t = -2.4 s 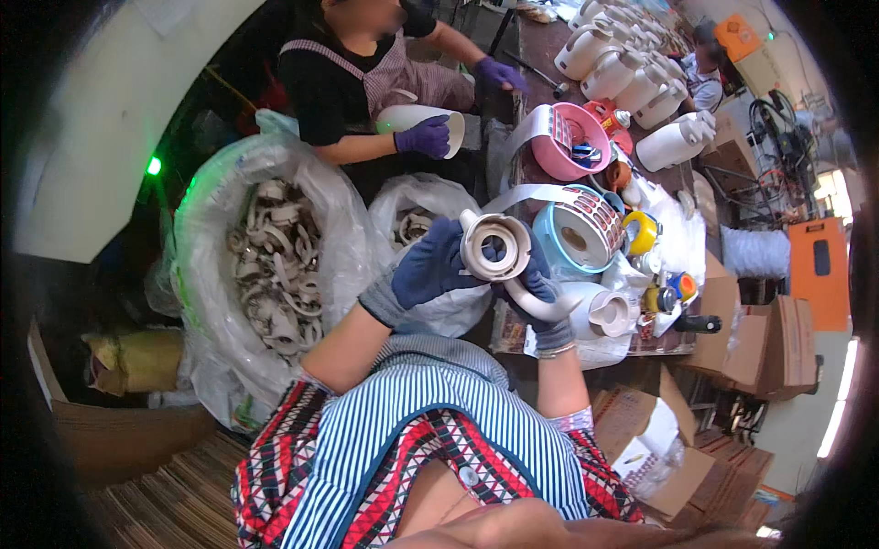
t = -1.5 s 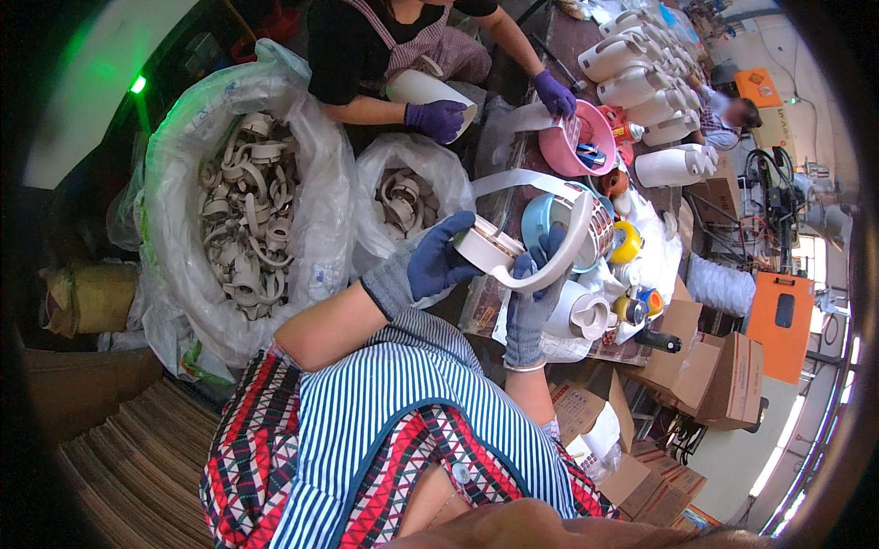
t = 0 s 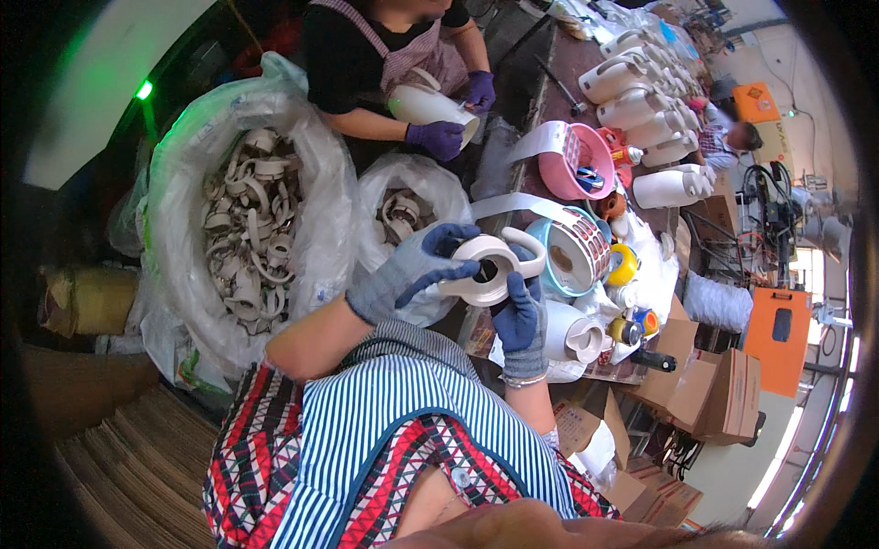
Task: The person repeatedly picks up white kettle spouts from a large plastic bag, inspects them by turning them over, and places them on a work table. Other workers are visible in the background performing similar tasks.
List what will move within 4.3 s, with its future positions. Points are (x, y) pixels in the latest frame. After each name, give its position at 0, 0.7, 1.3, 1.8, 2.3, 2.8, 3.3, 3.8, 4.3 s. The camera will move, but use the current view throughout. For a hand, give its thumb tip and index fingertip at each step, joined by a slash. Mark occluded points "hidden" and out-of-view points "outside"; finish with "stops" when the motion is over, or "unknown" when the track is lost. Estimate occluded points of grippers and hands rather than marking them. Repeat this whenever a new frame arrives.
white kettle spout with handle: (483, 270) (450, 254) (416, 239) hidden hidden hidden hidden hidden hidden
white kettle spout with handle: hidden hidden hidden hidden (260, 310) (277, 305) (274, 296) (453, 292) (485, 326)
thin copper-colored metal ring: hidden hidden hidden hidden hidden (260, 251) (378, 239) (561, 300) (566, 343)
left hand: (475, 268)/(479, 236) (422, 249)/(427, 234) (239, 297)/(230, 287) (265, 303)/(247, 302) (283, 307)/(258, 300) (283, 316)/(259, 302) (250, 280)/(267, 255) (451, 251)/(465, 262) (507, 331)/(518, 306)
right hand: (517, 273)/(515, 245) (466, 247)/(466, 237) (408, 247)/(418, 238) (322, 288)/(312, 266) (246, 274)/(247, 266) (266, 231)/(266, 231) (408, 223)/(408, 212) (541, 283)/(539, 263) (552, 319)/(552, 302)

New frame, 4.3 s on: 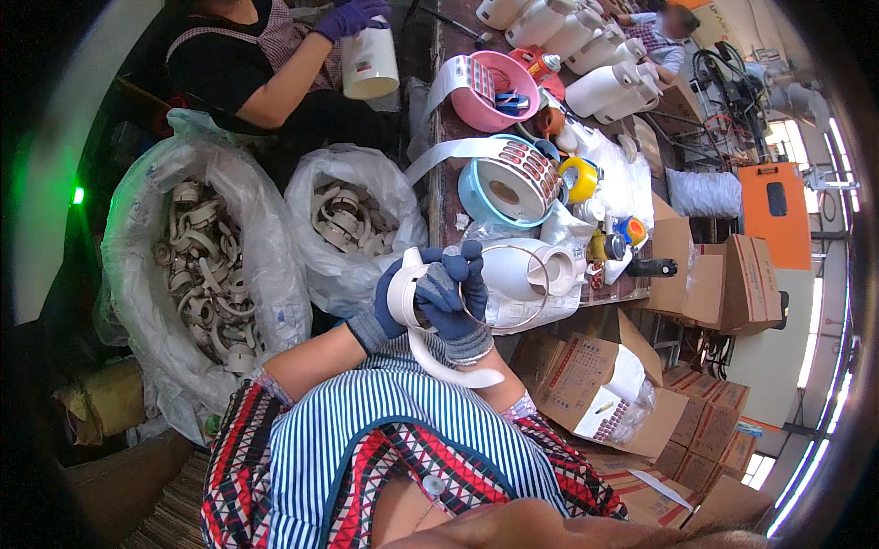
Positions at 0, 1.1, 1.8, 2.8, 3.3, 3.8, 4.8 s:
white kettle spout with handle: (412, 295) (409, 287) (416, 285) (409, 279) (414, 279) (409, 275) (401, 273)
thin copper-colored metal ring: (504, 287) (424, 284) (422, 276) (416, 273) (417, 275) (417, 269) (419, 250)
left hand: (447, 290)/(453, 260) (388, 263)/(414, 246) (390, 253)/(418, 236) (385, 249)/(415, 230) (388, 246)/(421, 232) (378, 253)/(403, 234) (373, 242)/(404, 223)
right hand: (479, 263)/(468, 244) (430, 336)/(420, 309) (425, 333)/(407, 307) (409, 328)/(400, 302) (438, 250)/(437, 218) (445, 260)/(447, 229) (448, 267)/(468, 229)

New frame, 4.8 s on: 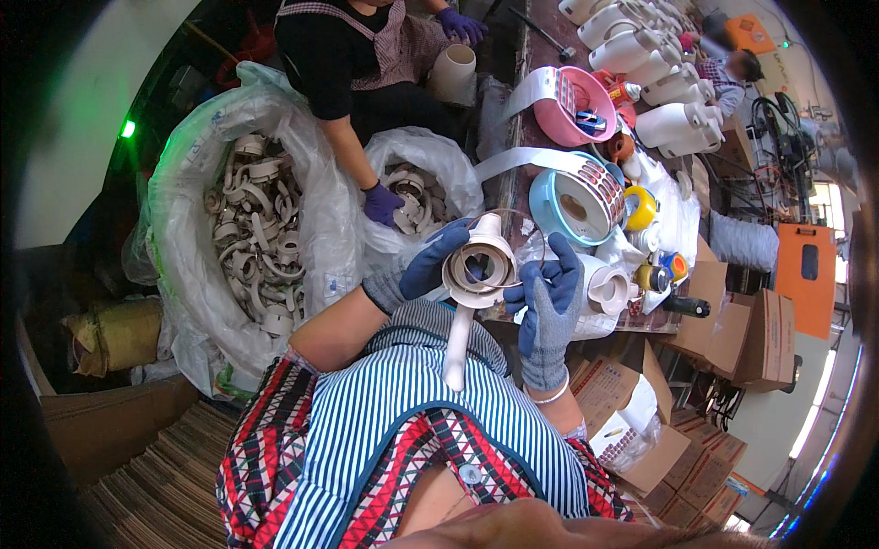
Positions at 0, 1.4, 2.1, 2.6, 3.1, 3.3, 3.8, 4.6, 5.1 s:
thin copper-colored metal ring: (504, 248) (492, 258) (484, 265) (478, 268) (477, 269) (479, 268) (479, 267) (484, 276) (481, 284)
left hand: (461, 233)/(489, 220) (450, 218)/(483, 220) (466, 257)/(481, 223) (447, 235)/(485, 220) (461, 244)/(483, 215) (456, 257)/(486, 218) stops
right hand: (530, 270)/(552, 239) (538, 268)/(542, 241) (543, 272)/(547, 248) (498, 302)/(524, 263) (514, 283)/(521, 253) (509, 287)/(529, 255) (504, 292)/(525, 262) (514, 298)/(527, 267) (504, 313)/(519, 280)

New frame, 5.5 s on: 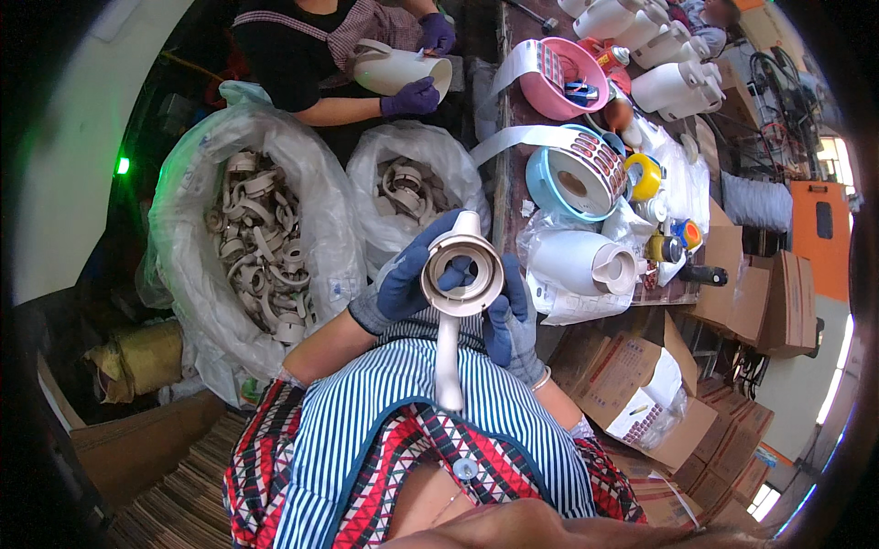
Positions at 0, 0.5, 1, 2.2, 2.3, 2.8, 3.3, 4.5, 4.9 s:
white kettle spout with handle: (461, 274) (445, 264) (385, 245) (405, 192) (409, 192) (409, 187) hidden hidden hidden
thin copper-colored metal ring: (461, 274) (445, 262) (383, 244) hidden hidden hidden hidden hidden hidden
white kettle spout with handle: hidden hidden hidden (237, 284) (237, 280) (238, 273) (310, 248) (453, 271) (467, 272)
thin copper-colored metal ring: hidden hidden hidden hidden hidden hidden (315, 246) (497, 240) (496, 264)
left hand: (431, 258)/(455, 214) (410, 262)/(428, 234) (365, 260)/(362, 224) (265, 281)/(235, 270) (258, 278)/(228, 270) (242, 272)/(215, 262) (306, 240)/(281, 201) (446, 232)/(464, 214) (466, 241)/(486, 215)
right hand: (493, 299)/(497, 259) (468, 286)/(468, 246) (403, 267)/(393, 231) (408, 190)/(407, 185) (407, 194)/(405, 188) (420, 194)/(421, 186) (352, 245)/(342, 228) (527, 279)/(523, 261) (520, 309)/(509, 293)

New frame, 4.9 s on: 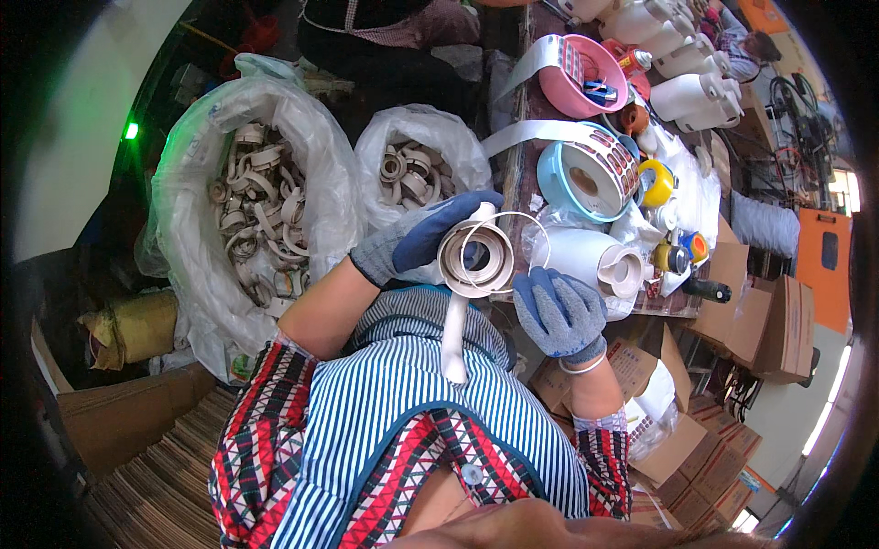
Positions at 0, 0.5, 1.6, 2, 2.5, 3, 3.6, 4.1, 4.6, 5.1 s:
white kettle spout with handle: (475, 258) (490, 251) (491, 251) (495, 255) (494, 252) (482, 248) (485, 249) (489, 253) (486, 257) (488, 261)
thin copper-colored metal ring: (505, 253) (528, 244) (506, 254) (513, 242) (517, 241) (597, 253) (590, 254) (496, 236) (488, 251) (488, 259)
left hand: (477, 226)/(499, 203) (486, 227)/(506, 192) (487, 221)/(512, 185) (496, 249)/(519, 195) (492, 239)/(515, 189) (471, 202)/(496, 184) (474, 208)/(496, 184) (487, 234)/(505, 191) (478, 229)/(500, 186) (478, 228)/(497, 192)
right hand: (526, 301)/(517, 283) (513, 289)/(517, 261) (538, 251)/(550, 218) (541, 238)/(551, 209) (543, 234)/(549, 212) (572, 233)/(557, 208) (566, 236)/(545, 214) (529, 238)/(544, 202) (524, 255)/(533, 225) (513, 279)/(530, 232)

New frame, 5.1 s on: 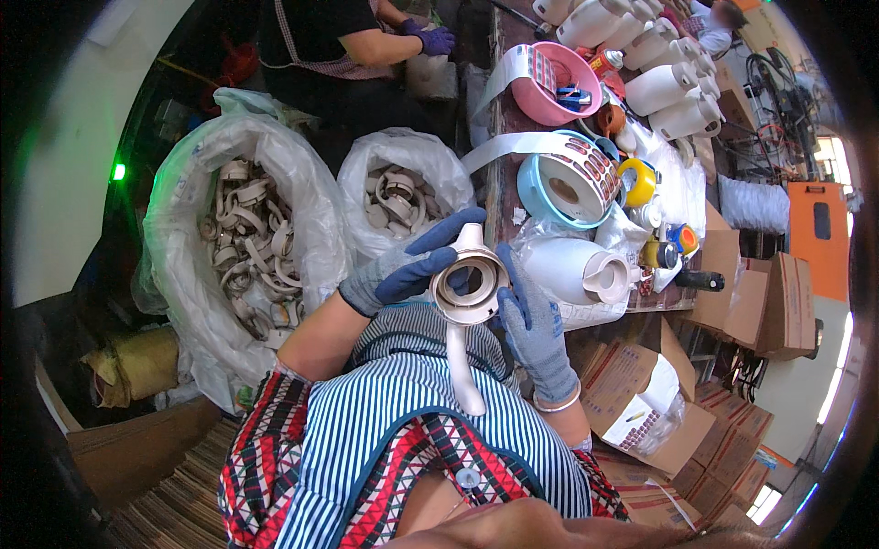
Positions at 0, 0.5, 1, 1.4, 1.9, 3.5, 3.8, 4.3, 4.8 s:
white kettle spout with handle: (470, 284) (479, 283) (477, 291) (477, 287) (468, 281) (388, 202) (364, 203) stops
left hand: (455, 254)/(475, 214) (458, 251)/(479, 217) (449, 260)/(478, 222) (447, 263)/(475, 217) (441, 260)/(470, 212) (287, 298)/(288, 296) (300, 286)/(284, 299) (297, 288)/(291, 289) (281, 310)/(283, 308)
right hand: (497, 298)/(509, 251) (492, 310)/(510, 257) (488, 310)/(506, 256) (495, 316)/(493, 258) (506, 301)/(500, 262) (424, 224)/(420, 225) (424, 226)/(423, 229) (299, 263)/(293, 251) (287, 263)/(299, 263)

